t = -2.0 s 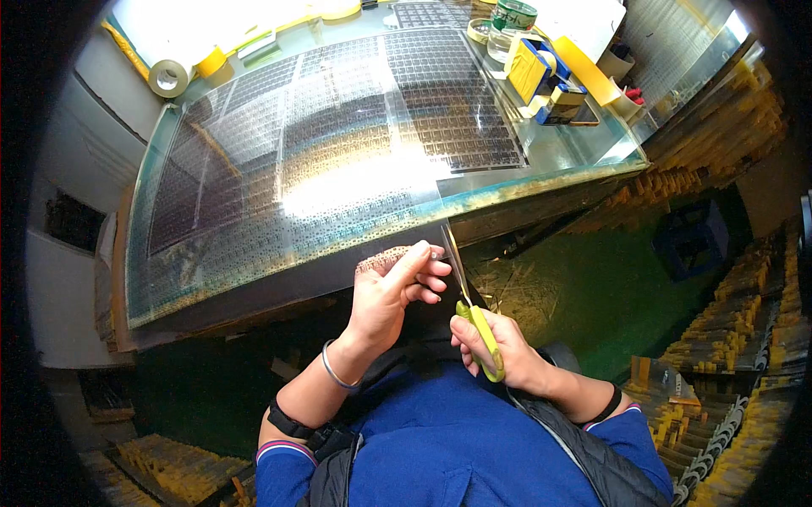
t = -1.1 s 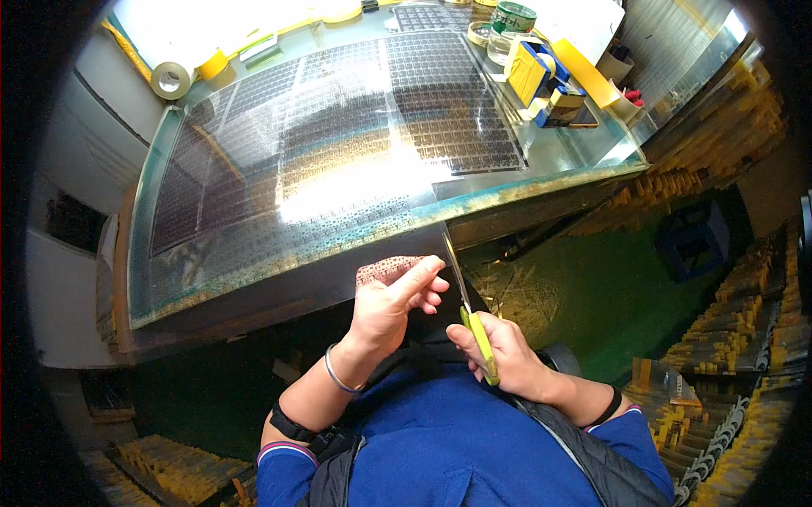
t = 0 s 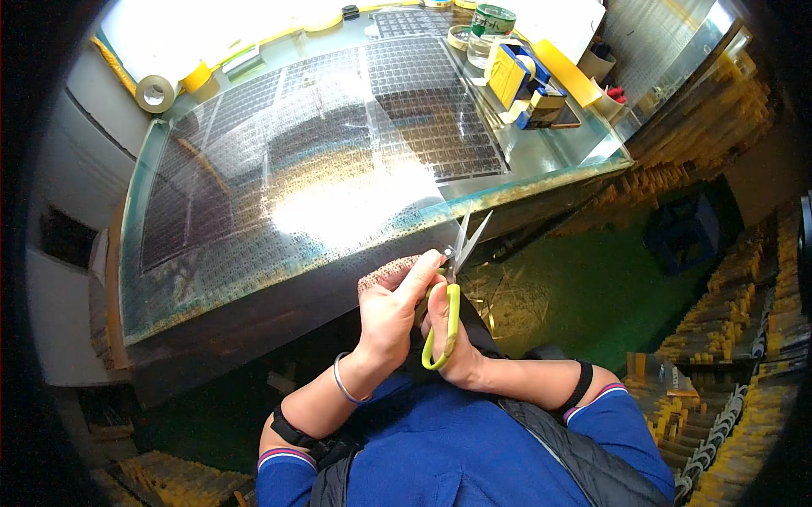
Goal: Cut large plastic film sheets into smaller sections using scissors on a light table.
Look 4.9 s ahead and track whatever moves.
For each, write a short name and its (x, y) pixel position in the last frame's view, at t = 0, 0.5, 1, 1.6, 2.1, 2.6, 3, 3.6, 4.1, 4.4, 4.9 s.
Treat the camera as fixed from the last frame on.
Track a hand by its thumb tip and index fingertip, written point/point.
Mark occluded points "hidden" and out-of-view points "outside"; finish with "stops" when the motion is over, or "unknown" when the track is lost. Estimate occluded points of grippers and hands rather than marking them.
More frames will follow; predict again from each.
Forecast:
scissors with yellow-green handles: (452, 280) (450, 285) (449, 318) (443, 322) (447, 321) (452, 313) (456, 307) (460, 297) (464, 283) (468, 275) (474, 257)
large clear patterned plastic film sheet: (294, 221) (295, 224) (281, 234) (275, 234) (277, 237) (282, 244) (286, 248) (292, 258) (296, 266) (300, 271) (307, 272)
left hand: (434, 261)/(442, 266) (430, 261)/(441, 269) (407, 292)/(413, 295) (407, 290)/(415, 295) (413, 301)/(418, 306) (427, 315)/(434, 323) (437, 330)/(442, 341) (454, 346)/(456, 360) (465, 362)/(465, 376) (471, 373)/(471, 384) (478, 383)/(472, 395)
right hand: (432, 287)/(407, 285) (431, 293)/(414, 296) (440, 333)/(439, 354) (428, 340)/(445, 363) (430, 341)/(451, 359) (436, 332)/(449, 347) (442, 330)/(453, 345) (442, 315)/(456, 336) (446, 301)/(460, 322) (449, 293)/(461, 316) (453, 273)/(465, 298)

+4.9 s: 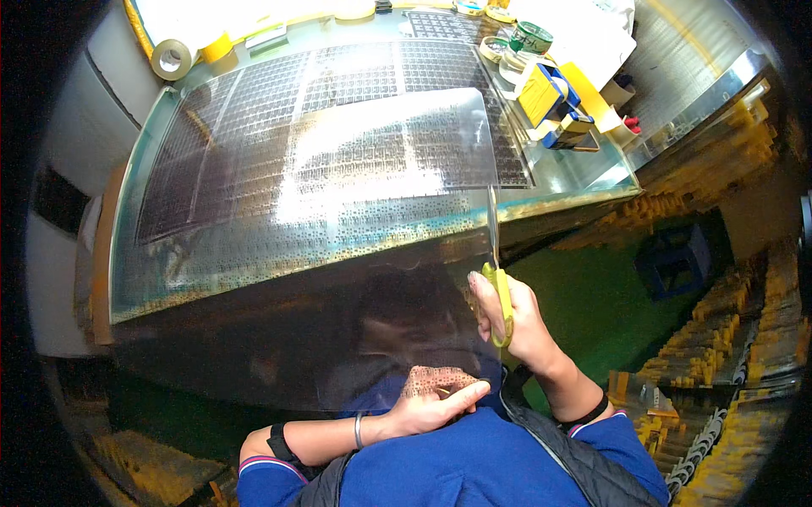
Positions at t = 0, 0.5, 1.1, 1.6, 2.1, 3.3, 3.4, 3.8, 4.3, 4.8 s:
scissors with yellow-green handles: (495, 265) (505, 245) (518, 221) (535, 199) (549, 176) (440, 304) (442, 306) (445, 330) (494, 290) (490, 291)
large clear patterned plastic film sheet: (321, 264) (328, 259) (336, 257) (343, 254) (345, 248) (290, 225) (294, 225) (299, 222) (259, 230) (248, 235)
left hand: (486, 388)/(479, 400) (489, 393)/(481, 405) (493, 397)/(489, 411) (488, 401)/(477, 413) (486, 404)/(476, 411) (414, 290)/(424, 298) (414, 290)/(426, 299) (401, 310)/(405, 315) (215, 368)/(224, 349) (239, 372)/(206, 349)
right hand: (475, 279)/(481, 304) (487, 259)/(491, 285) (499, 232)/(501, 260) (518, 209)/(517, 238) (533, 184)/(534, 214) (431, 317)/(404, 333) (429, 322)/(407, 340) (446, 347)/(437, 371) (494, 300)/(465, 317) (443, 326)/(450, 317)

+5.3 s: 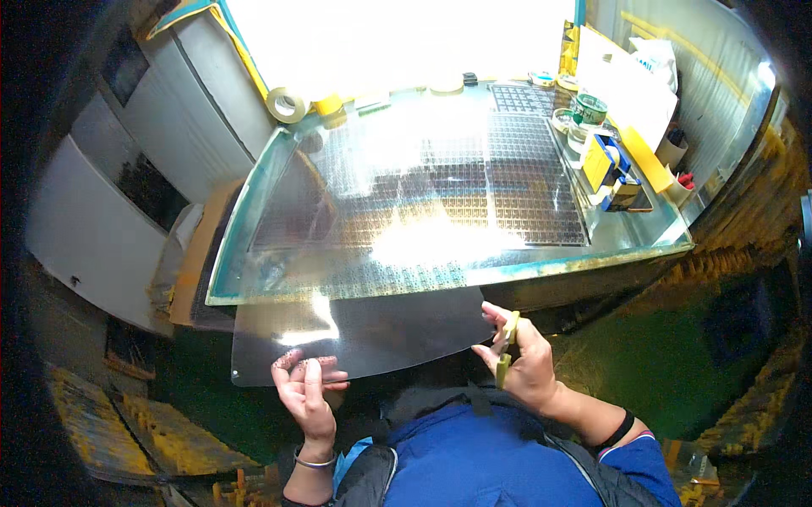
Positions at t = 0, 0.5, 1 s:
scissors with yellow-green handles: (510, 330) (525, 294) (513, 296)
large clear patterned plastic film sheet: (368, 241) (327, 211) (370, 245)
left hand: (305, 362)/(299, 349) (239, 154)/(238, 142) (437, 172)/(433, 177)
right hand: (486, 348)/(502, 337) (477, 318)/(492, 316) (474, 326)/(482, 328)

